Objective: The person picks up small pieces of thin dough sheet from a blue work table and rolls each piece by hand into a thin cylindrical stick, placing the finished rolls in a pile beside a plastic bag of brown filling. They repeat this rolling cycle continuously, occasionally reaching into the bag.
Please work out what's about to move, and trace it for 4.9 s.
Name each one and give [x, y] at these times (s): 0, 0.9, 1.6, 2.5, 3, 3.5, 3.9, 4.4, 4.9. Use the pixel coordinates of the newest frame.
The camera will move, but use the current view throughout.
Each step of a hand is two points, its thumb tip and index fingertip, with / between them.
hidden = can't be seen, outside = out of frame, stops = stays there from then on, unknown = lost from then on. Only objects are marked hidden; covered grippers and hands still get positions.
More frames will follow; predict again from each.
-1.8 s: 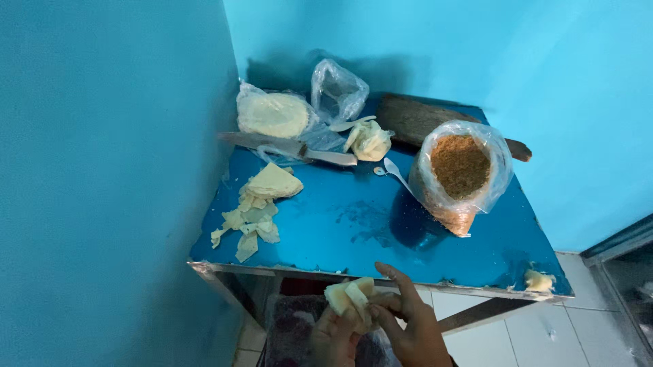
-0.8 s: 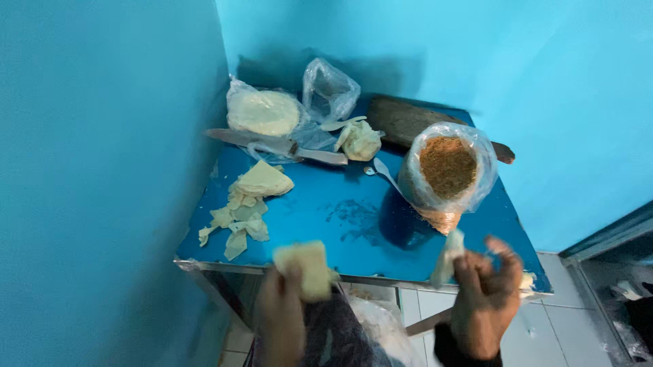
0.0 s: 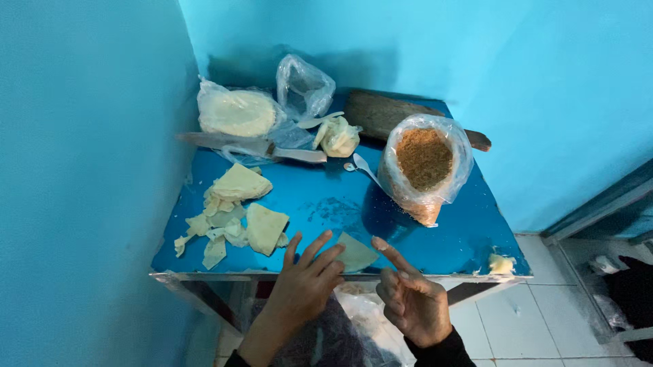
thin dough piece: [354, 253] [347, 265] [348, 260] [347, 257] [346, 259] [343, 250] [355, 226] [351, 257] [363, 190]
left hand: [339, 281]/[338, 270] [326, 294]/[335, 278] [328, 284]/[334, 269] [328, 281]/[333, 271] [332, 283]/[329, 273] [332, 244]/[326, 243] [339, 236]/[336, 232] [329, 271]/[328, 270] [359, 191]/[353, 194]
right hand: [404, 272]/[377, 242] [483, 312]/[475, 281] [364, 293]/[344, 240] [380, 248]/[365, 237] [372, 244]/[336, 237] [356, 271]/[350, 221] [396, 225]/[392, 187] [410, 169]/[408, 132] [420, 141]/[423, 111]

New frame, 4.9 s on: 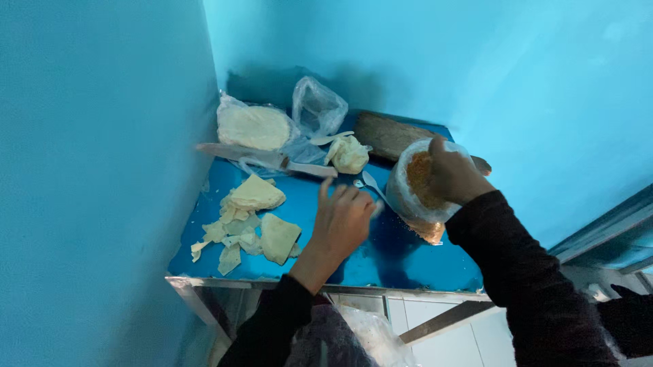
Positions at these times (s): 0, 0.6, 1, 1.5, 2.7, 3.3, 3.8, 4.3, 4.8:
thin dough piece: [375, 208] [362, 251] [366, 259] [350, 258] [358, 261] stops
left hand: [372, 209]/[367, 211] [347, 260]/[365, 257] [343, 270]/[349, 269] [340, 272]/[338, 274] [340, 273]/[343, 270] [346, 278]/[350, 270] [344, 267]/[348, 264] [343, 265]/[346, 262] [342, 256]/[343, 259]
right hand: [427, 167]/[431, 140] [430, 178]/[445, 153] [395, 225]/[398, 209] [356, 270]/[354, 242] [380, 268]/[366, 228] [378, 267]/[377, 227] [367, 282]/[363, 236] [363, 262]/[354, 220] [364, 259]/[356, 216]

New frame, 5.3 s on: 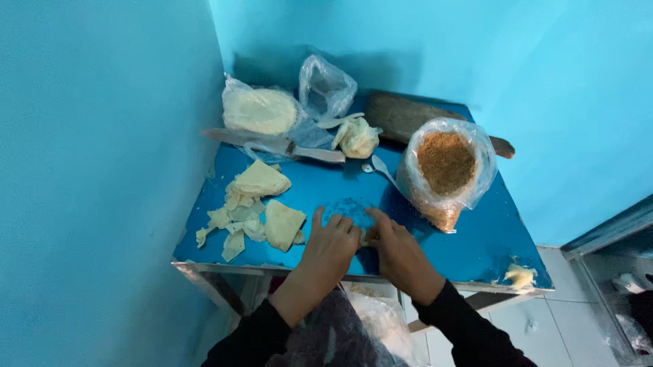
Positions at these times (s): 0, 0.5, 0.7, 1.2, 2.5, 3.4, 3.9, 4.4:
thin dough piece: [363, 239] [364, 241] [361, 231] [393, 227] [410, 228] stops
thin dough piece: hidden hidden hidden hidden hidden [304, 200] [344, 241] [355, 247]
left hand: [350, 243]/[352, 241] [351, 262]/[351, 246] [361, 246]/[351, 214] [291, 229]/[285, 224] [268, 227]/[263, 219] [272, 221]/[275, 213] [312, 247]/[311, 227] [342, 278]/[352, 259]
right hand: [374, 243]/[368, 209] [385, 264]/[372, 228] [388, 258]/[370, 217] [403, 238]/[398, 205] [285, 219]/[284, 194] [316, 194]/[318, 181] [362, 254]/[354, 223] [385, 247]/[347, 225]

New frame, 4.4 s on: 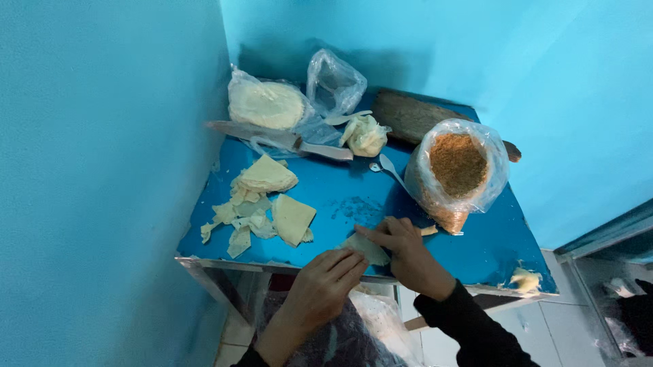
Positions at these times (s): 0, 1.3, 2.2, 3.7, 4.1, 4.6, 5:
left hand: [352, 280]/[363, 261] [360, 283]/[362, 263] [351, 269]/[348, 262] [349, 256]/[345, 254] [350, 263]/[354, 254] [353, 269]/[363, 260] [350, 254]/[357, 251]
right hand: [395, 249]/[358, 227] [393, 250]/[373, 229] [442, 185]/[455, 138] [381, 261]/[375, 228] [398, 262]/[390, 224] [388, 263]/[381, 223] [375, 267]/[363, 226]

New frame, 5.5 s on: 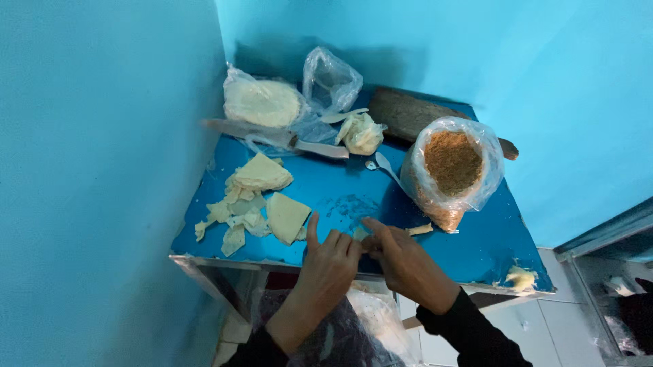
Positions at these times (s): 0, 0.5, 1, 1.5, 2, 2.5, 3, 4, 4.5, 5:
thin dough piece: [363, 243] [363, 243] [362, 244] [359, 226] [397, 227] [407, 226] stops
thin dough piece: hidden hidden hidden hidden hidden hidden [369, 191] [370, 252] [363, 234] [363, 253]
left hand: [349, 253]/[351, 251] [350, 238]/[348, 239] [345, 241]/[350, 237] [362, 240]/[347, 209] [285, 221]/[275, 206] [275, 207]/[273, 194] [297, 215]/[296, 204] [330, 243]/[336, 239] [295, 212]/[304, 204] [350, 286]/[352, 271]
right hand: [374, 254]/[363, 220] [374, 243]/[360, 208] [372, 244]/[363, 208] [382, 251]/[367, 212] [400, 232]/[400, 196] [296, 214]/[304, 182] [383, 196]/[385, 168] [399, 234]/[401, 216] [379, 243]/[375, 228] [519, 320]/[501, 278]

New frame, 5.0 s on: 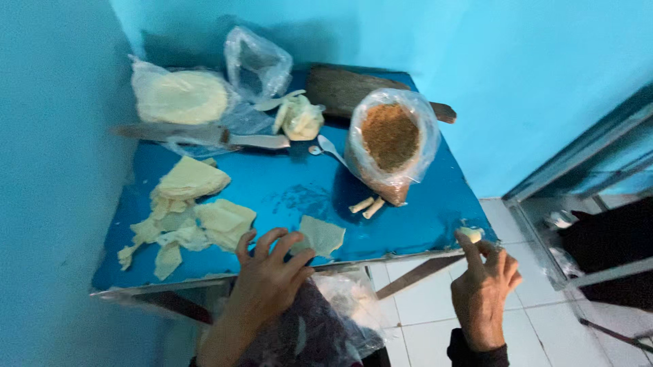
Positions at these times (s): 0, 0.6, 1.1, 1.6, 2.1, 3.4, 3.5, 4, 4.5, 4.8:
left hand: [312, 272]/[311, 256] [304, 270]/[306, 258] [302, 268]/[303, 255] [303, 271]/[302, 259] [306, 268]/[302, 255] [296, 248]/[283, 246] [297, 247]/[284, 245] [305, 252]/[299, 238] [304, 254]/[307, 242] [308, 256]/[309, 246]
right hand: [474, 269]/[454, 234] [389, 247]/[357, 228] [335, 223]/[319, 211] [385, 194]/[360, 194] [377, 155]/[378, 132] [332, 241]/[318, 209] [340, 237]/[322, 208] [347, 231]/[331, 198] stops

